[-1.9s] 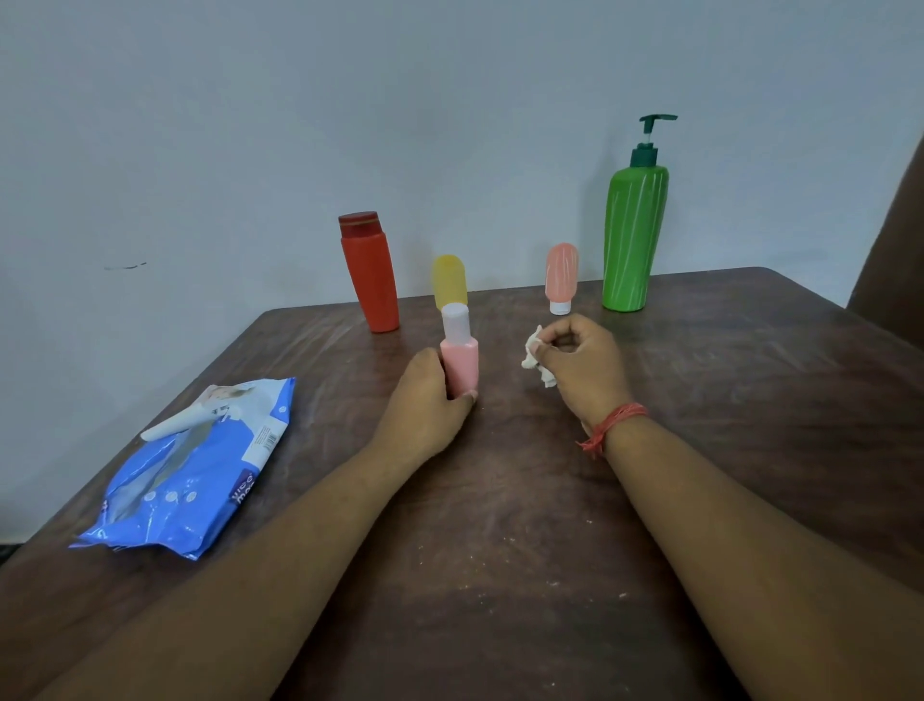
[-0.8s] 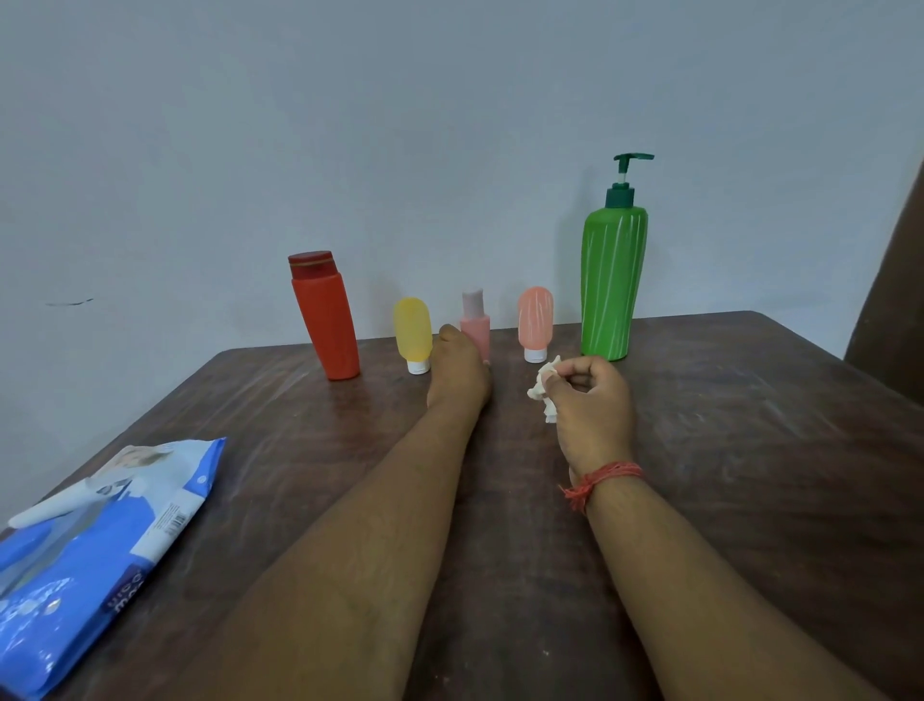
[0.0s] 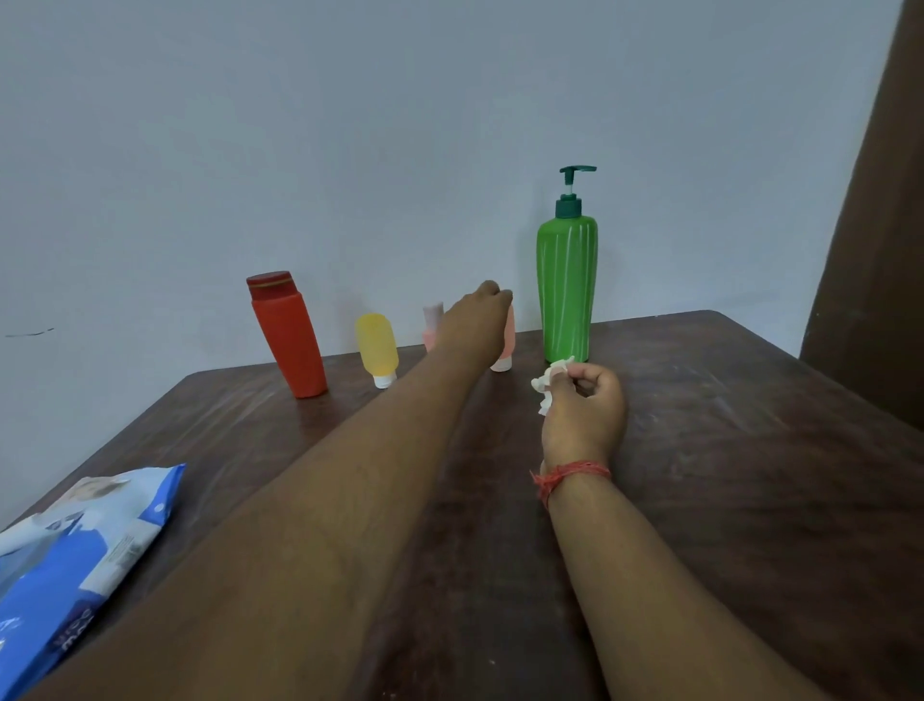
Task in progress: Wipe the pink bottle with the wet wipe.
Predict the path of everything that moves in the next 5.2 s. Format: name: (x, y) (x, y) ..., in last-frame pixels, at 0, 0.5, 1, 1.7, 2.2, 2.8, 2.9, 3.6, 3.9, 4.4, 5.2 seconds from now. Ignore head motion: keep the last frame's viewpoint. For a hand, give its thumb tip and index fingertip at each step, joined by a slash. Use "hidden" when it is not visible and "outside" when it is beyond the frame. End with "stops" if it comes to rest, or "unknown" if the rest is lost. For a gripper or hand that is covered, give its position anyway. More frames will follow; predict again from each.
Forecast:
pink squeeze bottle with white cap: (507, 337) (417, 353) (376, 439) (395, 447) (392, 443) (398, 448) (397, 448) (404, 458) (397, 457) (377, 437) (377, 436)
crumpled white wet wipe: (549, 383) (495, 391) (400, 431) (385, 391) (412, 396) (426, 397) (433, 397) (429, 406) (425, 403) (385, 422) (381, 426)
left hand: (484, 324)/(499, 297) (407, 377)/(397, 350) (368, 433)/(402, 424) (370, 416)/(412, 436) (363, 419)/(407, 433) (370, 418)/(414, 430) (371, 415)/(414, 428) (382, 424)/(417, 428) (377, 423)/(414, 433) (351, 412)/(400, 412) (355, 409)/(399, 410)
right hand: (560, 368)/(567, 368) (501, 378)/(508, 380) (414, 415)/(393, 406) (413, 407)/(385, 395) (430, 395)/(408, 388) (416, 405)/(424, 388) (419, 405)/(427, 391) (431, 417)/(415, 394) (424, 417)/(417, 396) (402, 429)/(395, 422) (400, 429)/(382, 420)

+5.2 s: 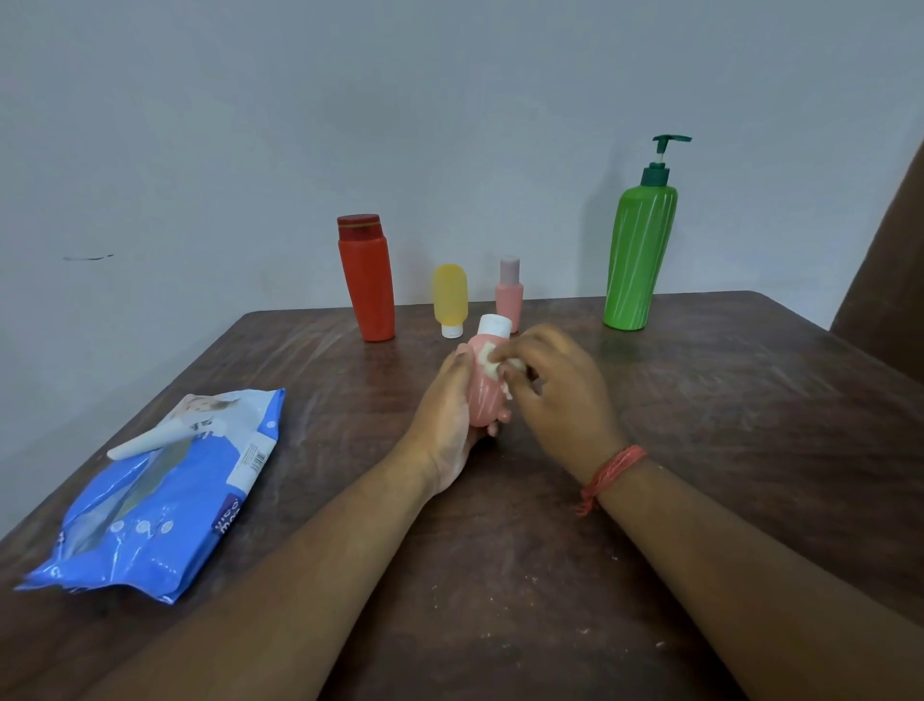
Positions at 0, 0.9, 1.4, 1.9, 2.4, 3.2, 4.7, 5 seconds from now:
pink squeeze bottle with white cap: (485, 373) (477, 372) (488, 371) (478, 368) (480, 371) (505, 373) (469, 378) (474, 382)
crumpled white wet wipe: (492, 363) (497, 376) (514, 364) (501, 376) (505, 374) (527, 336) (477, 364) (492, 365)
left hand: (468, 346)/(504, 351) (458, 345)/(494, 354) (465, 345)/(497, 348) (458, 344)/(487, 347) (461, 347)/(489, 348) (472, 336)/(513, 362) (458, 349)/(500, 355) (461, 344)/(493, 334)
right hand: (510, 367)/(495, 357) (503, 377)/(503, 371) (513, 363)/(522, 351) (500, 373)/(508, 371) (500, 380)/(512, 370) (533, 341)/(524, 331) (500, 393)/(476, 369) (510, 380)/(490, 355)

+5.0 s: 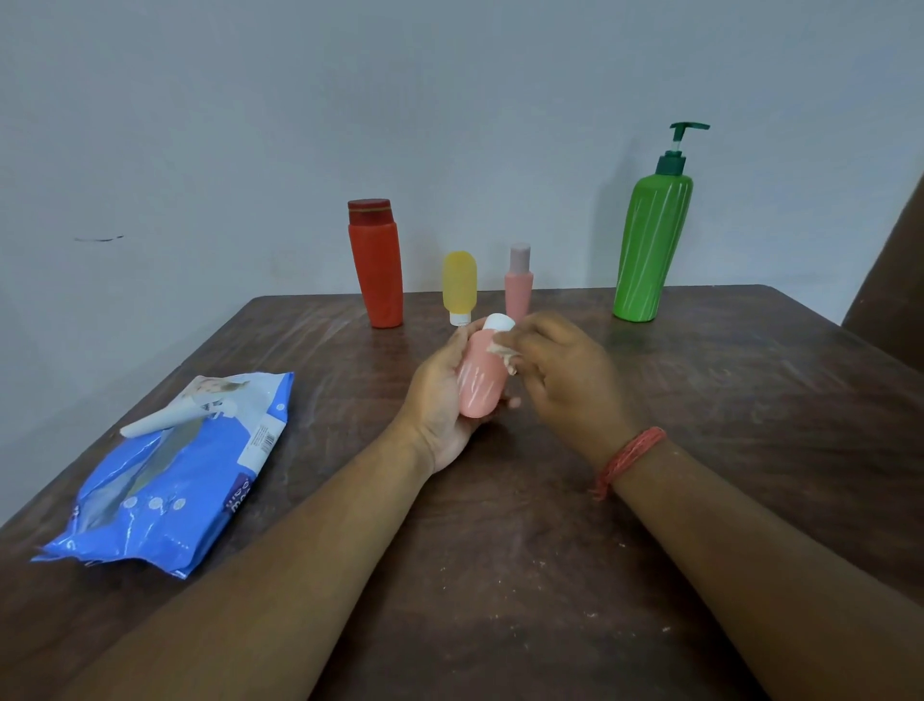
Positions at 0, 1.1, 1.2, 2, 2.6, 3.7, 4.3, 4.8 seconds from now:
pink squeeze bottle with white cap: (484, 369) (462, 361) (467, 363) (462, 361) (488, 378) (476, 377) (479, 378) (462, 368)
crumpled white wet wipe: (502, 353) (494, 376) (499, 368) (488, 376) (500, 352) (474, 375) (473, 373) (459, 395)
left hand: (471, 331)/(504, 322) (447, 334)/(469, 316) (450, 334)/(473, 317) (442, 334)/(465, 317) (484, 341)/(493, 315) (478, 344)/(482, 316) (478, 342)/(491, 318) (451, 338)/(471, 315)
right hand: (520, 368)/(501, 343) (488, 377)/(479, 363) (495, 371)/(487, 356) (481, 377)/(481, 367) (515, 350)/(504, 343) (489, 387)/(478, 380) (491, 379)/(481, 381) (480, 406)/(467, 407)

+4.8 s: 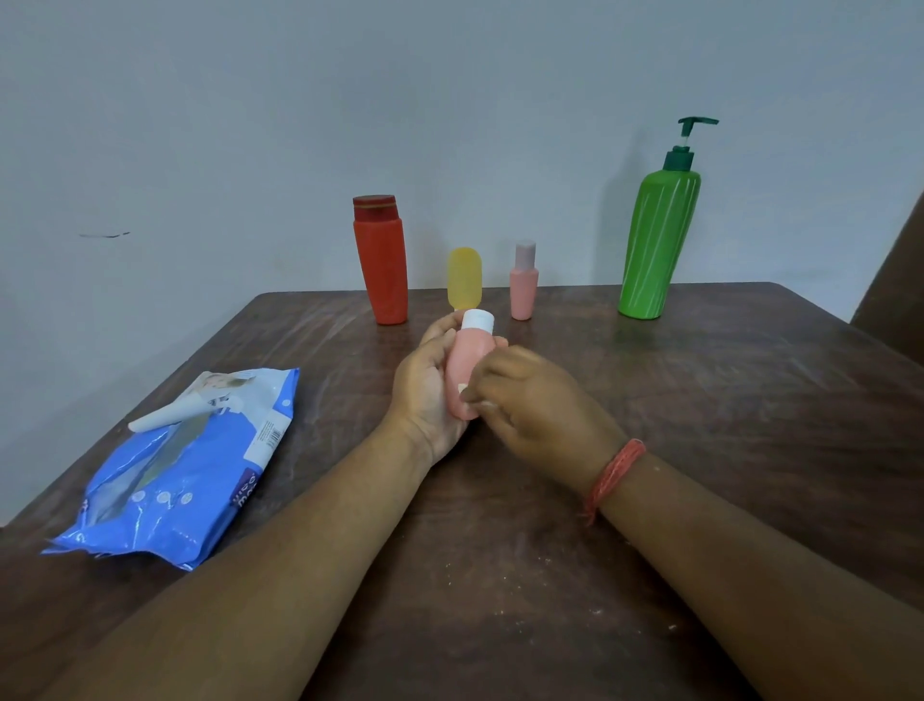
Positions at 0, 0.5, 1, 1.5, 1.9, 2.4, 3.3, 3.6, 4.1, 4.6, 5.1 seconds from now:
pink squeeze bottle with white cap: (468, 364) (473, 367) (473, 367) (465, 362) (459, 363) (513, 370) (481, 386) (477, 363) (479, 360) (493, 376) (496, 374)
crumpled white wet wipe: (465, 392) (491, 383) (491, 377) (462, 395) (470, 383) (532, 334) (494, 358) (463, 365) (489, 350) (508, 326) (539, 330)
left hand: (457, 334)/(477, 311) (461, 337)/(476, 322) (457, 339)/(479, 325) (456, 340)/(474, 322) (444, 339)/(465, 319) (488, 342)/(518, 340) (443, 312)/(520, 333) (424, 316)/(498, 334) (469, 328)/(503, 335) (496, 338)/(519, 342) (482, 341)/(497, 342)
right hand: (485, 402)/(473, 403) (483, 390)/(475, 381) (488, 380)/(483, 373) (481, 406)/(471, 406) (483, 395)/(476, 395) (540, 334)/(531, 328) (505, 366)/(478, 333) (487, 386)/(467, 380) (516, 361)/(502, 355) (532, 343)/(512, 332) (533, 341)/(529, 308)

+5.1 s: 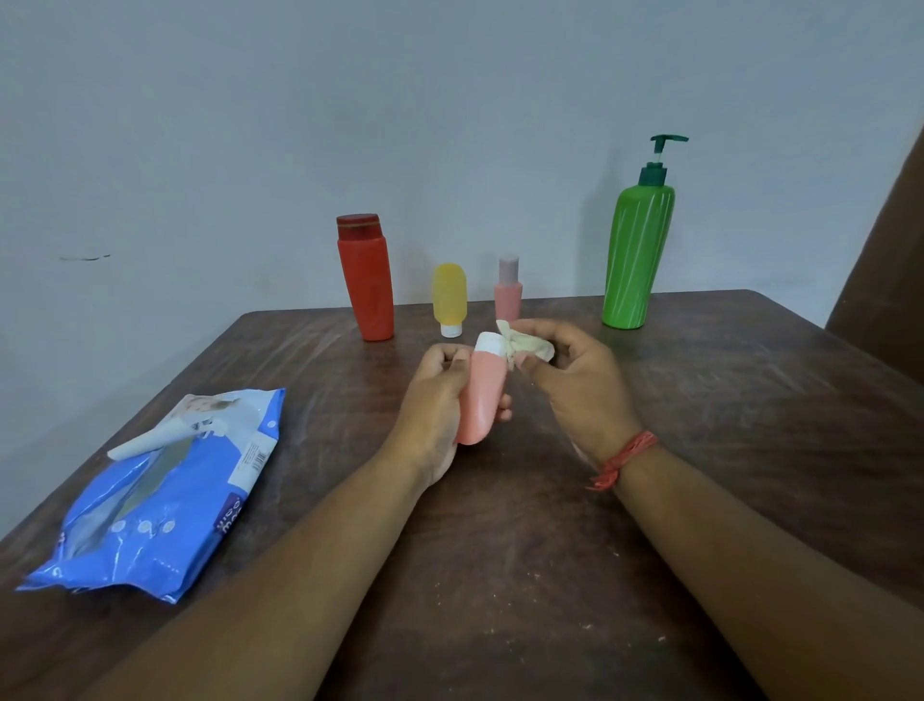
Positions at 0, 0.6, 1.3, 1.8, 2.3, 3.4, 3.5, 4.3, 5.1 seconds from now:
pink squeeze bottle with white cap: (482, 389) (477, 399) (471, 396) (460, 392) (475, 397) (464, 396) (457, 396) (472, 410) (464, 394)
crumpled white wet wipe: (523, 344) (499, 346) (486, 374) (479, 388) (499, 369) (483, 397) (476, 433) (481, 385) (479, 443)
left hand: (467, 356)/(482, 357) (461, 350)/(491, 349) (458, 352)/(487, 343) (443, 352)/(471, 342) (453, 352)/(477, 348) (447, 353)/(469, 350) (446, 353)/(462, 350) (477, 356)/(466, 358) (467, 355)/(454, 362)
right hand: (517, 355)/(512, 323) (514, 351)/(516, 347) (488, 371)/(490, 369) (486, 382)/(487, 378) (501, 373)/(503, 369) (487, 397)/(480, 391) (483, 427)/(474, 420) (484, 384)/(475, 376) (481, 442)/(472, 443)

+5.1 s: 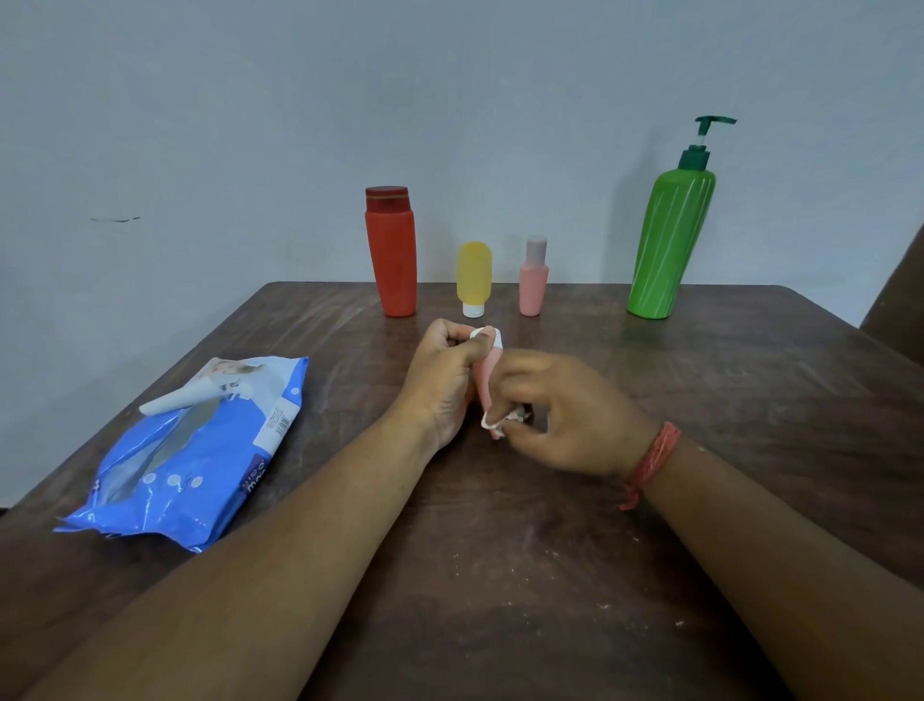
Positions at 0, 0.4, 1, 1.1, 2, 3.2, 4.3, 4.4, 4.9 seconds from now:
pink squeeze bottle with white cap: (487, 373) (471, 359) (452, 342) (454, 340) (476, 372) (484, 366) (464, 361) stops
crumpled white wet wipe: (501, 421) (488, 392) (491, 368) (487, 374) (488, 375) (511, 353) (479, 406) (494, 397) (490, 403)
left hand: (492, 333)/(479, 340) (459, 328)/(464, 331) (426, 314)/(434, 316) (429, 316)/(438, 317) (460, 329)/(479, 314) (469, 314)/(506, 329) (446, 317)/(490, 342) stops
right hand: (503, 421)/(494, 420) (496, 385)/(490, 378) (502, 372)/(500, 366) (499, 378)/(494, 373) (490, 375)/(487, 373) (512, 353)/(508, 340) (483, 407)/(481, 408) (496, 396)/(495, 396) (489, 404)/(486, 399)

